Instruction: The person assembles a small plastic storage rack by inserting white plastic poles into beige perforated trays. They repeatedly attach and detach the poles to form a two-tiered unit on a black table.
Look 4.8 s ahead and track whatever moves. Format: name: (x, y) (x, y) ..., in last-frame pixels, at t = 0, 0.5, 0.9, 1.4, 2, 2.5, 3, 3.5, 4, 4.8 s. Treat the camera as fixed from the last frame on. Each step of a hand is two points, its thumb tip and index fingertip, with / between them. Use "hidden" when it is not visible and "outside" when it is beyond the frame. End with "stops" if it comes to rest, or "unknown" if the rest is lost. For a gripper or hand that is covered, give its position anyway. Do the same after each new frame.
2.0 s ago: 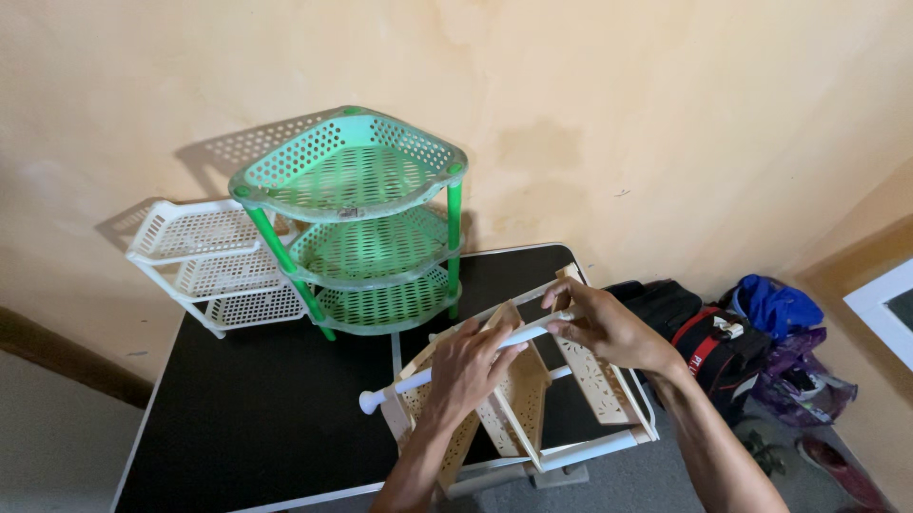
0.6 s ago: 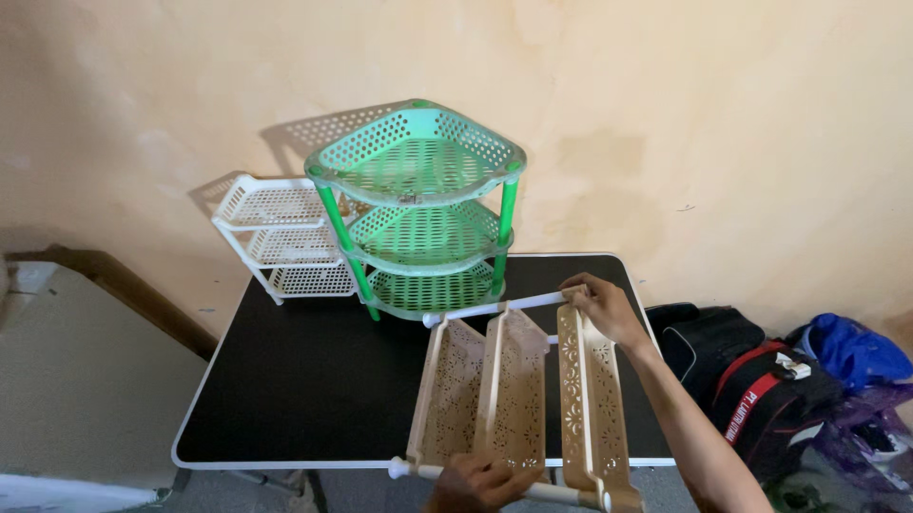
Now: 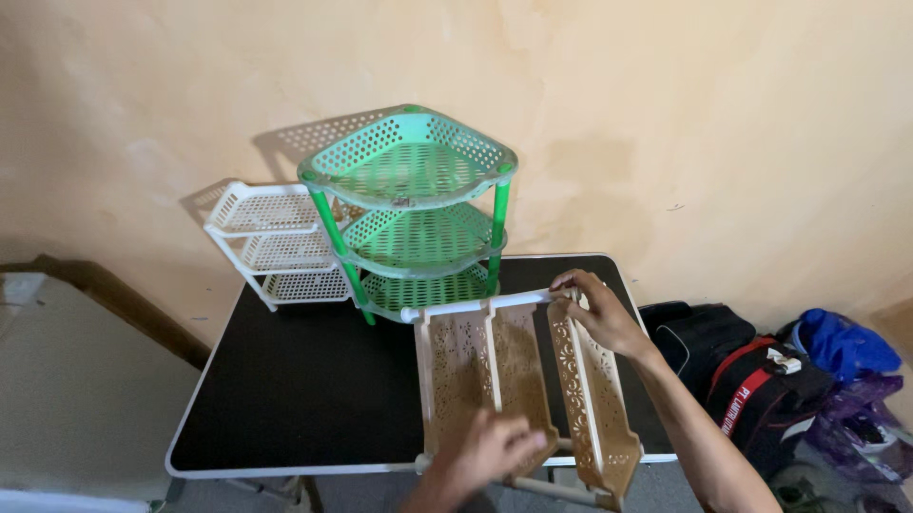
beige tiered plastic rack with white poles: (519, 390) (509, 391) (499, 394) (492, 379) (484, 384) (477, 384) (473, 384) (493, 397) (491, 424) (488, 422)
left hand: (533, 442)/(520, 448) (519, 323)/(511, 301) (515, 330)/(518, 300) (518, 334)/(519, 302) (520, 346)/(518, 312) (512, 364)/(506, 333) (531, 422)/(536, 395) (516, 346)/(508, 316) (514, 346)/(512, 325) (524, 356)/(518, 333)
right hand: (561, 304)/(554, 286) (542, 331)/(541, 304) (550, 330)/(547, 300) (546, 327)/(546, 296) (529, 333)/(551, 297) (555, 319)/(548, 307) (539, 299)/(534, 301) (526, 329)/(520, 310) (527, 334)/(525, 329) (530, 332)/(532, 328)

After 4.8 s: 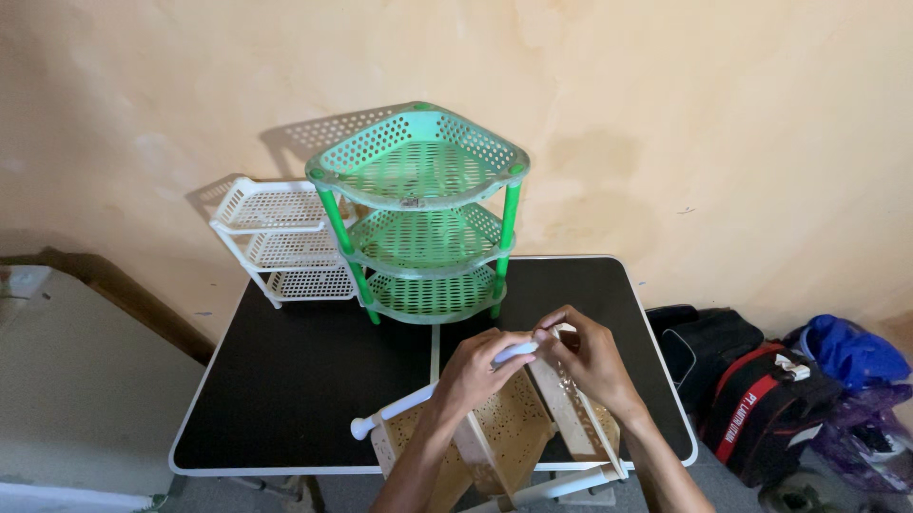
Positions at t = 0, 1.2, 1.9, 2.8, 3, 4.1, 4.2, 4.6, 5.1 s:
beige tiered plastic rack with white poles: (496, 425) (487, 416) (497, 357) (512, 368) (510, 379) (498, 357) (499, 361) (541, 366) (676, 354)
left hand: (533, 359)/(527, 336) (526, 356)/(521, 335) (395, 300)/(391, 291) (413, 321)/(398, 297) (440, 378)/(426, 357) (390, 374)/(397, 362) (389, 375)/(395, 360) (427, 384)/(438, 365) (557, 356)/(559, 335)
right hand: (539, 335)/(542, 330) (540, 336)/(532, 326) (661, 309)/(630, 302) (586, 365)/(574, 359) (590, 374)/(595, 353) (587, 389)/(583, 383) (581, 392)/(578, 383) (623, 399)/(617, 393) (758, 398)/(748, 392)

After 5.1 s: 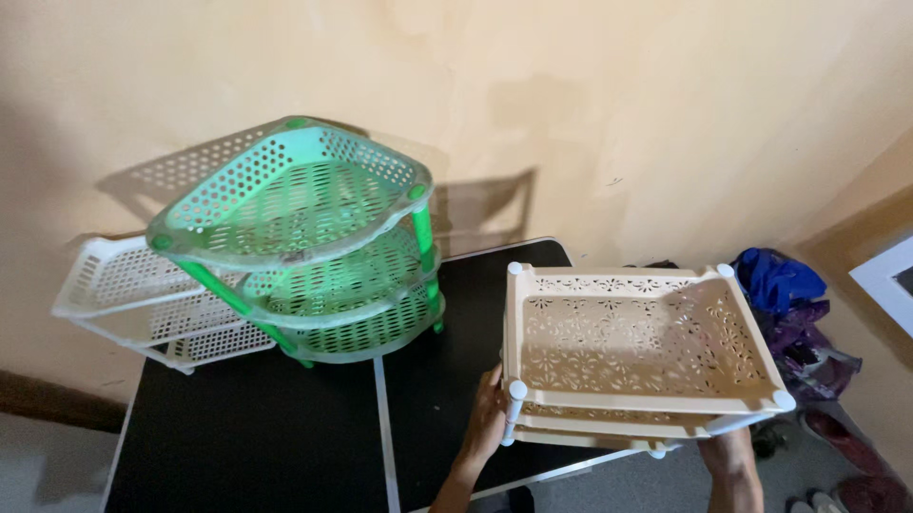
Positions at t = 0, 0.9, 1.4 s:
beige tiered plastic rack with white poles: (628, 359) (524, 229) (520, 228)
left hand: (506, 388)/(506, 361) (462, 261)/(460, 253) (455, 259)/(456, 253)
right hand: (712, 389)/(702, 379) (584, 225)/(577, 229) (576, 220)/(567, 223)

